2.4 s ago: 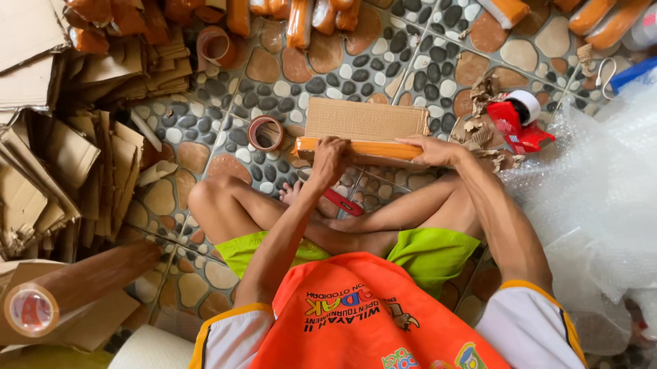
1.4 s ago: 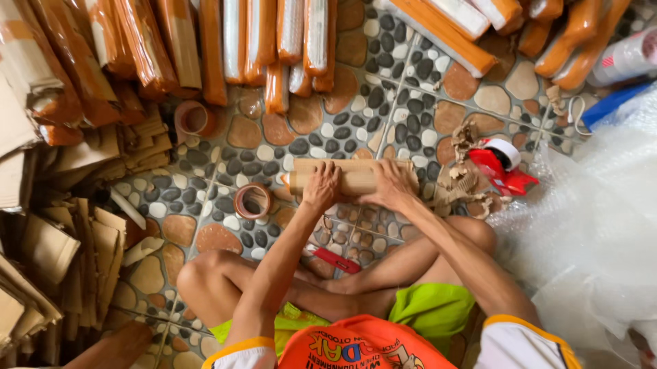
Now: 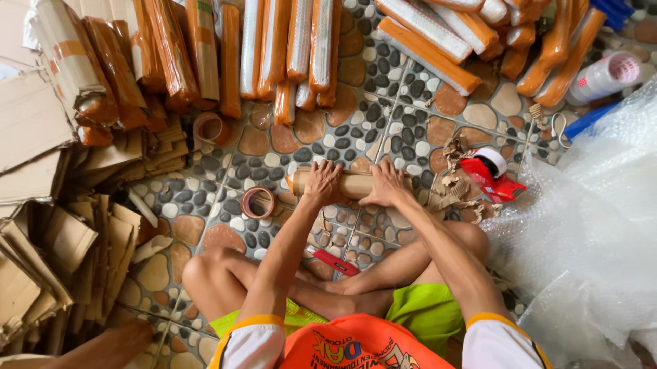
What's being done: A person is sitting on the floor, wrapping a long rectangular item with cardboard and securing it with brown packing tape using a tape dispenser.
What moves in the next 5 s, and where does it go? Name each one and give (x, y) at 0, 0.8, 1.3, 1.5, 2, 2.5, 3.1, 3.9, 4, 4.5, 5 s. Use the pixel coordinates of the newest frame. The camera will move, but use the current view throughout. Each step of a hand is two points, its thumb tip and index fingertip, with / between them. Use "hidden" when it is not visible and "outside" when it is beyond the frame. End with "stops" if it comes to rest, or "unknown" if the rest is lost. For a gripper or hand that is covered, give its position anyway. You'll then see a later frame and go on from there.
long orange package wrapped in cardboard: (349, 184) (348, 199) (344, 189) (336, 189) (341, 188) (338, 188) (339, 190) (339, 188) (340, 189) (339, 187) (341, 183)
brown packing tape roll: (258, 203) (262, 199) (357, 196) (369, 209) (359, 214) (356, 212) (355, 216) (356, 215) (356, 215) (356, 213) (358, 208)
left hand: (354, 209)/(346, 170) (353, 199)/(348, 188) (344, 195)/(335, 187) (355, 219)/(332, 180) (350, 213)/(336, 179) (342, 200)/(336, 179) (337, 198)/(337, 179) (339, 199)/(337, 178) (339, 197)/(337, 177) (341, 197)/(337, 179) (339, 193)/(338, 174)
right hand: (356, 209)/(369, 174) (269, 197)/(292, 196) (356, 212)/(373, 199) (358, 226)/(383, 220) (359, 221)/(355, 191) (351, 218)/(341, 189) (350, 218)/(338, 191) (352, 218)/(339, 193) (351, 218)/(339, 192) (358, 213)/(343, 193) (368, 216)/(355, 208)

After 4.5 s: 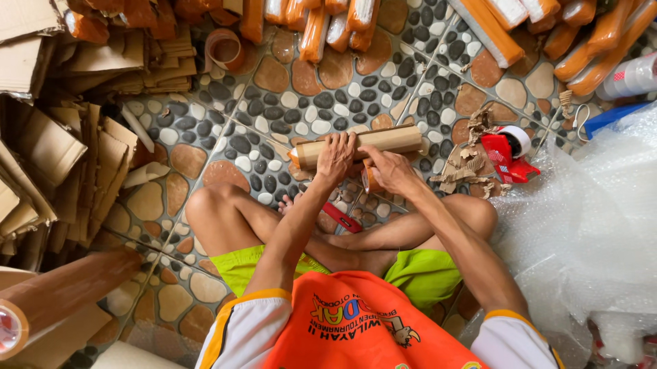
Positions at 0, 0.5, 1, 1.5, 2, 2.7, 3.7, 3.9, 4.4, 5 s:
long orange package wrapped in cardboard: (356, 148) (358, 143) (359, 142) (360, 156) (361, 150) (354, 150) (332, 156) (331, 153) (338, 148) (384, 129)
brown packing tape roll: (372, 177) (375, 173) (375, 173) (379, 180) (376, 179) (373, 176) (329, 187) (346, 196) (402, 153) (394, 167)
left hand: (357, 158)/(356, 139) (354, 154)/(358, 134) (347, 161)/(356, 137) (370, 182)/(361, 147) (365, 171)/(365, 147) (349, 156)/(358, 123) (345, 175)/(337, 147) (336, 165)/(331, 150) (361, 176)/(357, 145) (344, 126)/(355, 121)
right hand: (372, 178)/(361, 155) (382, 182)/(370, 172) (386, 227)/(388, 228) (356, 148)/(358, 143) (362, 150)/(360, 145) (369, 184)/(375, 185) (322, 195)/(325, 191) (342, 208)/(348, 200) (375, 170)/(392, 171) (384, 173)/(389, 176)

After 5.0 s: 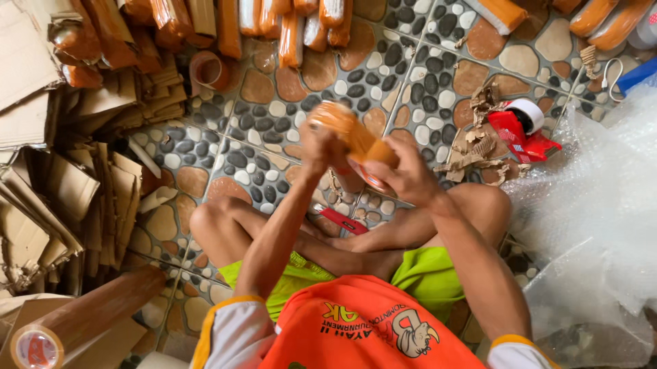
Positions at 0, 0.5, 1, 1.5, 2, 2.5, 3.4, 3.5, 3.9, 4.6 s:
long orange package wrapped in cardboard: (339, 138) (258, 152) (291, 146) (265, 145) (267, 151) (358, 120) (373, 147) (371, 151) (358, 152) (377, 142)
brown packing tape roll: (378, 166) (355, 181) (428, 167) (328, 150) (368, 180) (318, 205) (280, 175) (281, 177) (286, 169) (254, 160)
red utility knife: (343, 220) (343, 220) (343, 220) (343, 220) (343, 220) (343, 220) (343, 220) (331, 220) (344, 194) (345, 216)
left hand: (316, 133)/(332, 123) (215, 130)/(206, 119) (365, 175)/(360, 134) (287, 138)/(259, 84) (230, 113)/(208, 117) (371, 160)/(358, 137) (332, 171)/(297, 163) (335, 169)/(298, 161) (297, 144)/(300, 154) (258, 157)/(256, 155)
right hand: (368, 174)/(376, 175) (331, 177)/(361, 187) (405, 172)/(417, 177) (308, 140)/(336, 156) (348, 180)/(369, 190) (388, 148)/(401, 143) (364, 157)/(378, 173) (337, 200)/(352, 188) (352, 214)/(346, 193) (317, 164)/(318, 154)

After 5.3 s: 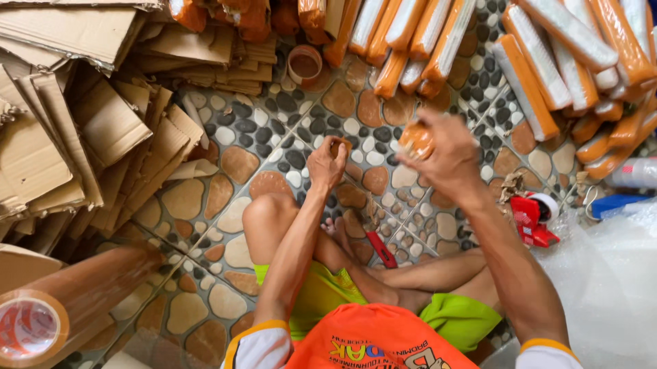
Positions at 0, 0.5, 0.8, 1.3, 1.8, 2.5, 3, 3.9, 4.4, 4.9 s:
long orange package wrapped in cardboard: (419, 140) (333, 6) stops
brown packing tape roll: (337, 150) (325, 142) (334, 151) (342, 162) stops
long orange bubble-wrapped item: (450, 39) (450, 39) outside (434, 77) (475, 184) (502, 181) (526, 190) stops
bunch of long creased cardboard sheets: (36, 154) (36, 154) (36, 154) (36, 154) (119, 142) (368, 146) (374, 143) (433, 121) (436, 170) (476, 92)
large squarish cardboard sheet: (190, 46) (190, 46) (190, 46) (190, 46) (190, 46) (190, 46) (190, 46) (190, 46) (183, 35) (297, 156)
left hand: (345, 148)/(344, 145) (350, 150)/(347, 146) (354, 167)/(363, 151) (200, 138)/(164, 143) (199, 173)/(195, 165) (359, 211)/(378, 182) (336, 185)/(351, 163) (227, 103)/(204, 109) (203, 43)/(198, 53) (341, 199)/(334, 200)
right hand: (398, 165)/(418, 126) (307, 35)/outside (386, 45)/(414, 22) (442, 136)/(463, 119) (480, 236)/(491, 223) (475, 226)/(496, 216) (429, 169)/(429, 169) (481, 183)/(484, 185) (491, 219)/(495, 217) (581, 206)/(574, 185)

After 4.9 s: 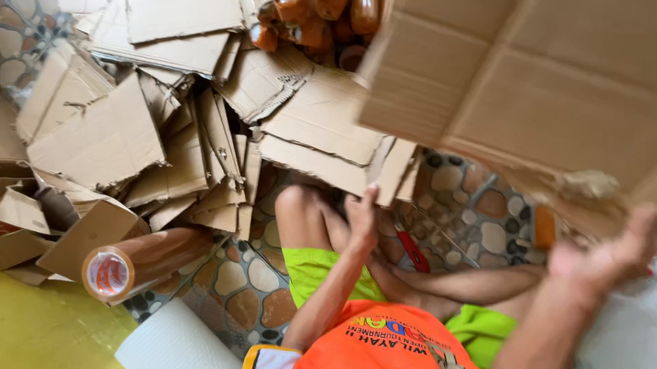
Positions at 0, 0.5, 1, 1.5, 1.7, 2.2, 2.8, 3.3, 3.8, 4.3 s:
long orange bubble-wrapped item: (544, 225) (544, 225) (544, 225) (544, 225) (544, 225) (544, 225) (544, 225) (599, 175) (449, 215) (457, 201)
bunch of long creased cardboard sheets: (513, 82) (299, 17) (283, 110) stops
large squarish cardboard sheet: (334, 149) (478, 162) (458, 184) (467, 174) stops
small torn cardboard piece: (326, 115) (470, 134) (450, 168) (464, 170) (458, 194) (453, 195) (451, 193) (450, 198) (456, 191) (450, 193)
left hand: (372, 192)/(367, 194) (469, 237)/(455, 228) (457, 238)/(447, 239) (444, 242)/(439, 222) (424, 229)/(446, 200) (421, 216)/(418, 211) (454, 232)/(424, 209) (428, 242)/(425, 219) (438, 231)/(434, 225) (450, 201)/(448, 187)
right hand: (637, 214)/(642, 192) (394, 100)/(399, 87) (424, 212)/(436, 172) (443, 197)/(441, 194) (446, 216)/(439, 214) (467, 231)/(476, 234) (450, 228)/(458, 227) (544, 214)/(580, 197) (451, 229)/(447, 211) (454, 196)/(461, 194)

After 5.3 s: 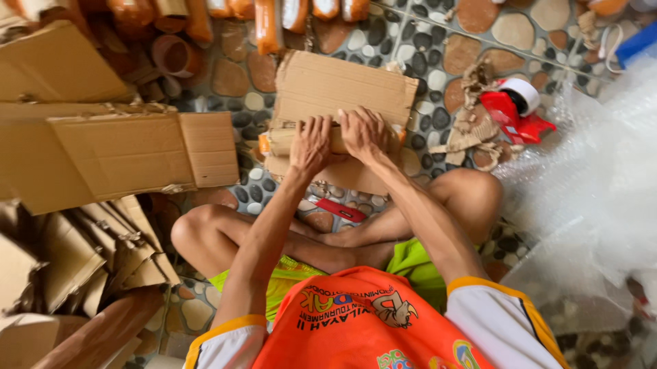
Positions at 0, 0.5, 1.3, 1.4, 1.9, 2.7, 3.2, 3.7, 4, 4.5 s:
brown packing tape roll: hidden hidden hidden hidden hidden hidden (243, 182) (372, 178) (350, 172) (346, 171)
long orange bubble-wrapped item: (334, 140) (330, 139) (337, 162) (327, 160) (314, 131) (336, 147) (328, 148) (320, 145) stops
small torn cardboard piece: (334, 139) (336, 140) (340, 164) (330, 162) (312, 137) (331, 149) (325, 149) (324, 145) stops
left hand: (337, 157)/(332, 125) (354, 160)/(339, 132) (349, 191)/(330, 162) (345, 189)/(320, 164) (320, 145)/(330, 149) (309, 146)/(305, 135) (353, 132)/(350, 130) (353, 177)/(315, 140) (337, 172)/(315, 137) (332, 168)/(315, 136)
right hand: (337, 114)/(348, 126) (350, 167)/(359, 128) (462, 110)/(448, 117) (510, 102)/(494, 107) (327, 204)/(348, 184) (169, 209)/(172, 212) (268, 195)/(262, 180) (372, 170)/(373, 167) (346, 150)/(356, 164) (333, 153)/(339, 161)

